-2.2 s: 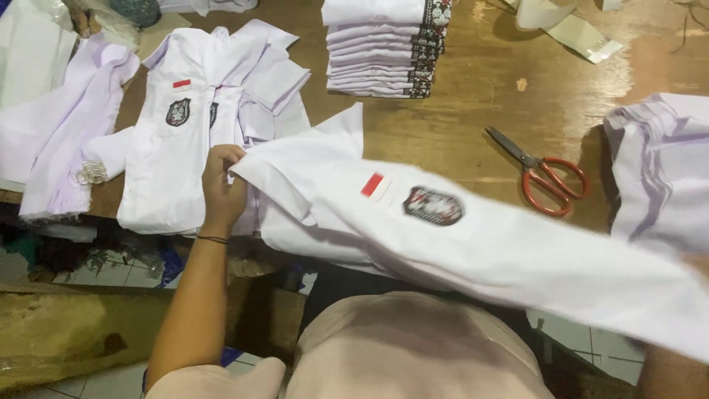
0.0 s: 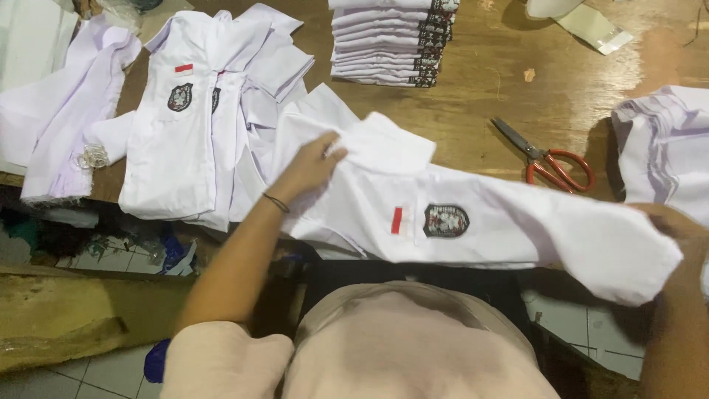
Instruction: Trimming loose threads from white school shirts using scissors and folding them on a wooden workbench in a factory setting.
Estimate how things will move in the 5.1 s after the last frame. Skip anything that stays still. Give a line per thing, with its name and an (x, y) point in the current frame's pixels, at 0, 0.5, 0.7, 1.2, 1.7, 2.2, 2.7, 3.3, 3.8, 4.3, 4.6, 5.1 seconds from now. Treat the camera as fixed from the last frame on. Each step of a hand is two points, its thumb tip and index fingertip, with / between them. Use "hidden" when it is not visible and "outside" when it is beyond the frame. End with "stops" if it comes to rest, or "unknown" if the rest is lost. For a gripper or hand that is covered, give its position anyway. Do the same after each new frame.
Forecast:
white school shirt with badge: (465, 222) (468, 175) (497, 194) (439, 210) (440, 213) (447, 187) (438, 188) (445, 180) (444, 182) (443, 183) (448, 177) (447, 177)
left hand: (343, 149)/(338, 140) outside outside/(120, 6) (302, 117)/(302, 88) (322, 141)/(314, 128) (307, 77)/(306, 80) (331, 137)/(325, 91) (334, 260)/(333, 257) (335, 233)/(347, 248) (285, 216)/(278, 239) (308, 175)/(300, 159) (297, 165)/(305, 152)

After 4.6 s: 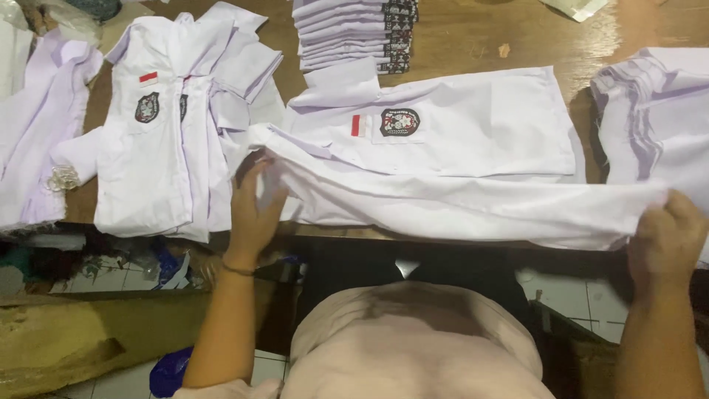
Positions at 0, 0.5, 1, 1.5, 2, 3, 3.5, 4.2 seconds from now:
left hand: (280, 181)/(271, 164) (270, 170)/(277, 156) (270, 181)/(268, 190) (270, 195)/(263, 199) (308, 217)/(309, 223) (304, 231)/(312, 235) (305, 224)/(306, 230) (302, 224)/(307, 231)
right hand: (643, 207)/(647, 224) (606, 175)/(602, 193) (602, 177)/(597, 193) (580, 183)/(597, 177) (537, 213)/(547, 202) (384, 246)/(390, 242) (398, 252)/(402, 254) (378, 241)/(384, 242)

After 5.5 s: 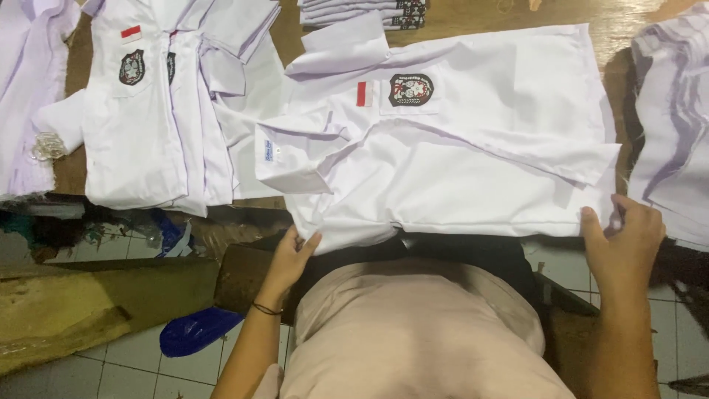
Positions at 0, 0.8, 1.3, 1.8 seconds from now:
left hand: (317, 233)/(311, 220) (309, 253)/(293, 220) (276, 202)/(273, 173) (248, 151)/(253, 171)
right hand: (590, 210)/(616, 198) (620, 243)/(635, 218) (608, 203)/(591, 167) (615, 182)/(611, 157)

